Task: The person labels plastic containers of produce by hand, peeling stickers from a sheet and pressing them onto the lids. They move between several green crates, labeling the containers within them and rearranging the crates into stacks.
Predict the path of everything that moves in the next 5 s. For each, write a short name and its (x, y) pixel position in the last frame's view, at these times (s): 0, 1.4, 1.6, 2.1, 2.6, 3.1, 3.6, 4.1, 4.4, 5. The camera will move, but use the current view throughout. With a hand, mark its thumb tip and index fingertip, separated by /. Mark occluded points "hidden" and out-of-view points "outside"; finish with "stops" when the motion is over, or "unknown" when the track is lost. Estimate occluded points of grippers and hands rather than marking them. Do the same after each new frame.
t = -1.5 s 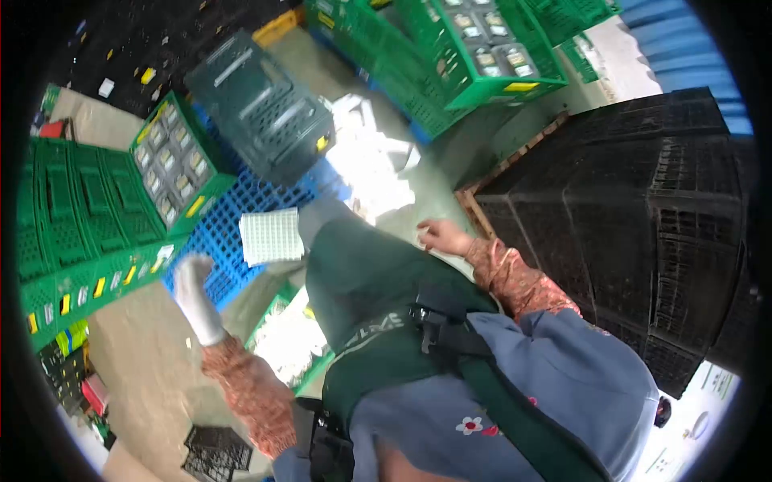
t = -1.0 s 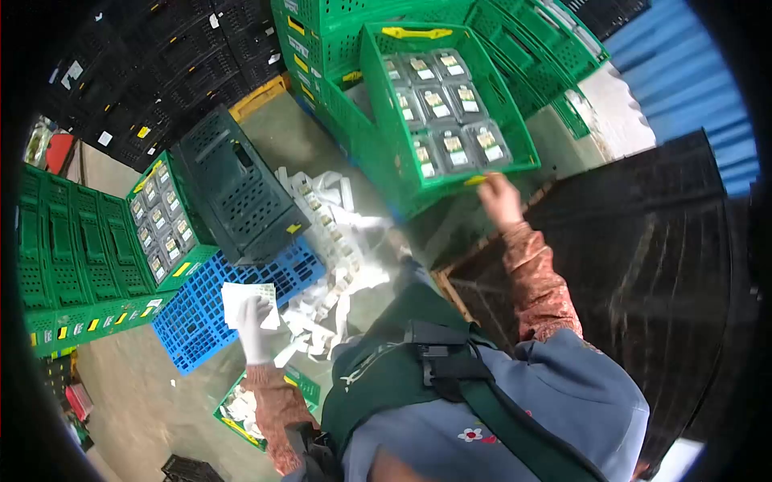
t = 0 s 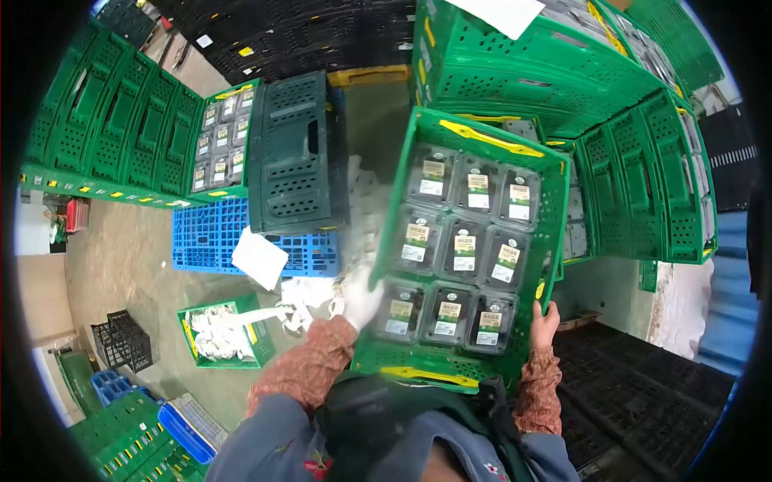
green crate of produce containers: (464, 247) (426, 208) stops
green crate of produce containers: (561, 193) (561, 193) (561, 193) (557, 209) (565, 254) (575, 271) (582, 252) (574, 260) (581, 264) (573, 262)
left hand: (381, 280)/(374, 272) (416, 229)/(408, 209) (528, 239)/(527, 227) (584, 241)/(587, 236) (575, 199)/(573, 191) (580, 207)/(576, 207) (608, 207)/(603, 205) (602, 200)/(597, 194) (606, 245)/(605, 224) (554, 268)/(552, 261)
right hand: (537, 303)/(540, 304) (570, 327)/(567, 325) (590, 295)/(586, 294) (569, 261)/(563, 263) (575, 312)/(570, 312) (590, 330)/(584, 331) (588, 325)/(584, 327) (588, 323)/(584, 324) (563, 321)/(558, 319) (563, 314)/(555, 311)

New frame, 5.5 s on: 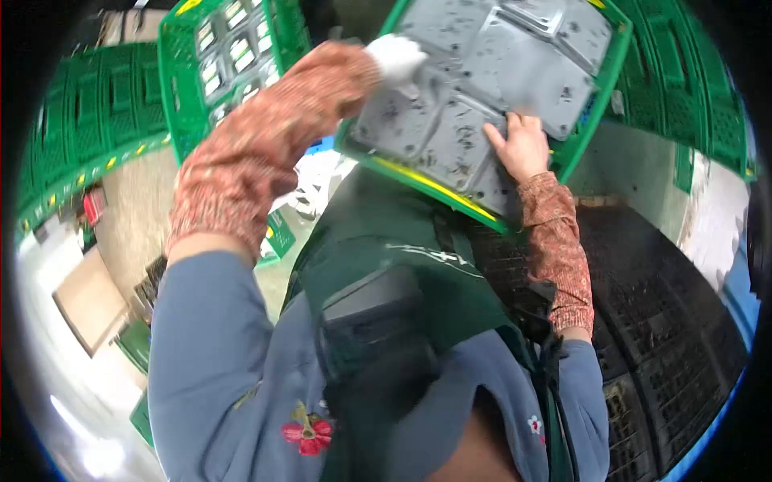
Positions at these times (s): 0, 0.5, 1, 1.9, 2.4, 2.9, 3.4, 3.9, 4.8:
clear plastic produce container: (396, 118) (222, 86) (168, 134) (184, 125) hidden hidden hidden (186, 108) (186, 108)
pair of clear plastic produce containers: (482, 157) (474, 144) (221, 107) (251, 104) (206, 83) stops
clear plastic produce container: (440, 24) (440, 24) (440, 24) (440, 24) (440, 24) (402, 57) (277, 1) (223, 74) (179, 71)
pair of clear plastic produce containers: (531, 75) (531, 75) (531, 75) (517, 76) (509, 77) (491, 92) (412, 3) (286, 39) (206, 42)
left hand: (408, 92)/(415, 62) (230, 80)/(226, 49) (193, 122)/(197, 111) (221, 125)/(207, 107) (248, 42)/(250, 31) (400, 24)/(403, 9) (186, 9)/outside (187, 81)/(192, 71) (195, 41)/(202, 37)
right hand: (488, 127)/(510, 118) (462, 133)/(487, 129) (183, 94)/(198, 75) (245, 90)/(246, 66) (490, 28)/(515, 22) (477, 40)/(499, 28) outside (189, 49)/(194, 42) (182, 45)/(178, 34)

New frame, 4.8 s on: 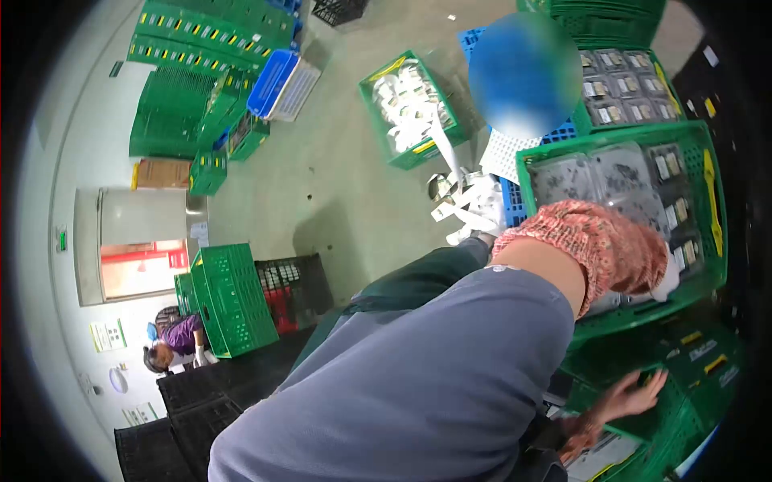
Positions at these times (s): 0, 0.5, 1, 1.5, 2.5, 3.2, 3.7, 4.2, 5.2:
clear plastic produce container: outside outside (648, 365) (637, 364) (679, 25) (681, 36) hidden hidden hidden
pair of clear plastic produce containers: outside outside (608, 397) (579, 406) (702, 83) (699, 90) (691, 65) (681, 40) (681, 40)
long strip of label stickers: hidden hidden hidden hidden hidden hidden hidden (543, 36) (511, 107)
left hand: (659, 303)/(661, 288) (665, 393)/(674, 394) (663, 385)/(675, 380) (674, 358)/(680, 351) (681, 37)/(688, 40) (671, 66)/(679, 67) outside (513, 48)/(514, 48) (445, 64)/(447, 60)
right hand: (645, 371)/(663, 367) (612, 447)/(618, 453) (647, 411)/(650, 420) (640, 403)/(642, 409) unknown

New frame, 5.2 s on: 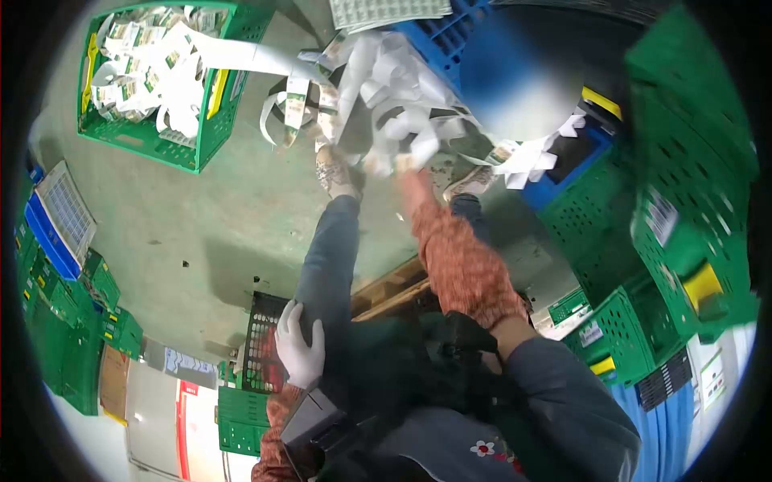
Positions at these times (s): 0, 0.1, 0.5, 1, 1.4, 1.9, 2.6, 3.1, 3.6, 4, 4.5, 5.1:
long strip of label stickers: (392, 151) (375, 210) (383, 470) (296, 431) outside outside outside outside hidden hidden hidden (722, 383)
left hand: (314, 325)/(299, 305) (320, 322)/(298, 299) (353, 469)/(336, 465) (123, 405)/(112, 387) outside outside outside unknown
right hand: (396, 179)/(397, 176) (379, 224)/(374, 222) (401, 372)/(378, 362) (606, 425)/(599, 406) unknown

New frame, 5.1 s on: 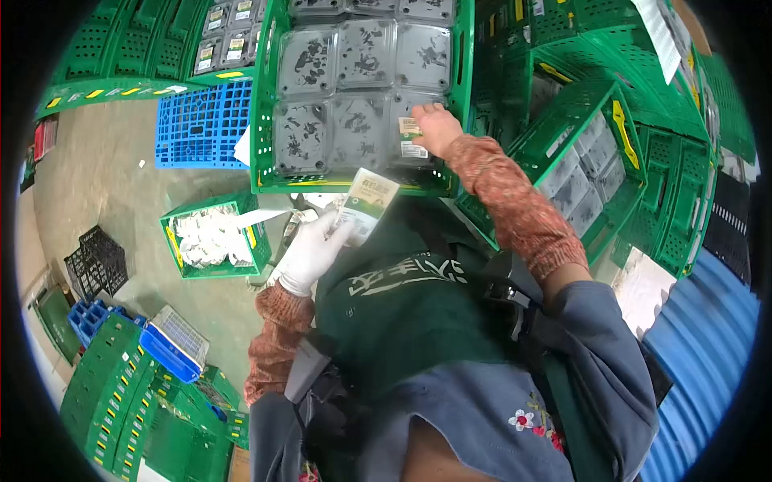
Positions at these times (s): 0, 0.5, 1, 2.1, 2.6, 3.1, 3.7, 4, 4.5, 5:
long strip of label stickers: (362, 211) (355, 203) (335, 218) (297, 216) (277, 179) (298, 148) (330, 118) (333, 125) (355, 103) (368, 110)
produce label sticker: hidden (358, 190) (356, 128) stops
produce label sticker: hidden hidden hidden hidden (297, 156) (304, 62) stops
produce label sticker: hidden hidden hidden hidden hidden hidden hidden hidden (364, 85) (421, 56)
left hand: (350, 224)/(352, 223) (352, 211)/(352, 204) (327, 232)/(329, 227) (281, 235)/(286, 233) (284, 182)/(283, 183) (294, 169)/(298, 164) (319, 135)/(325, 134) (313, 152)/(317, 147) (359, 109)/(358, 107) (356, 129)/(360, 120)
right hand: (416, 139)/(417, 113) (364, 201)/(366, 188) (362, 128)/(366, 106) (298, 145)/(296, 115) (283, 146)/(294, 138) (301, 62)/(300, 27) (363, 26)/(374, 23) (356, 47)/(360, 16) (380, 62)/(394, 61) (409, 49)/(417, 20)

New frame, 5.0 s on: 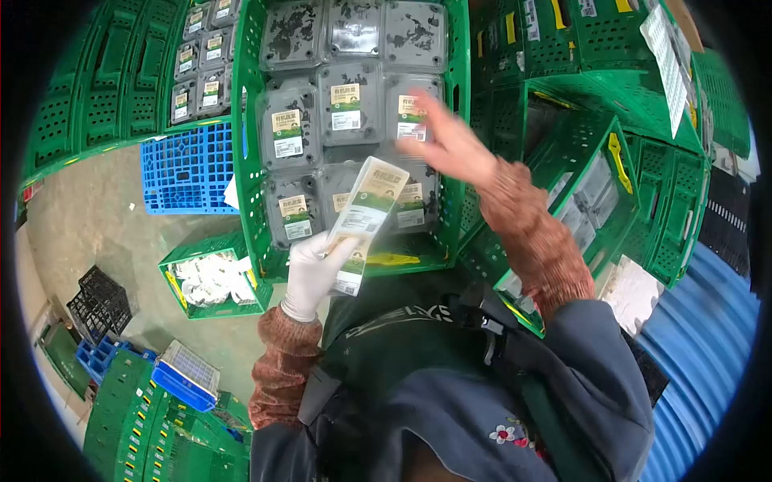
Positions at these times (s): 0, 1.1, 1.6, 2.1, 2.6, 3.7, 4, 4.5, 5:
long strip of label stickers: (364, 219) (356, 175) (344, 171) (314, 185) (319, 176) (486, 365) (496, 346) (537, 345) (531, 337)
produce label sticker: hidden (365, 129) (362, 38) (354, 33) stops
produce label sticker: hidden hidden hidden (316, 160) (293, 33) (298, 38) stops
produce label sticker: hidden hidden hidden hidden hidden (515, 343) (516, 267) (568, 316) (568, 316)
produce label sticker: hidden hidden hidden hidden hidden hidden hidden (549, 340) (526, 274)
left hand: (355, 245)/(357, 231) (351, 206)/(356, 202) (344, 188)/(346, 181) (322, 197)/(319, 177) (321, 200)/(323, 188) (471, 375)/(468, 372) (488, 355)/(485, 352) (534, 339)/(531, 333) (525, 347)/(521, 340)
right hand: (403, 141)/(409, 98) (378, 133)/(366, 100) (374, 26)/(385, 20) (322, 142)/(317, 131) (297, 19)/(305, 13) (531, 344)/(537, 344) (515, 273)/(529, 260) (551, 345)/(553, 337) (527, 277)/(542, 262)

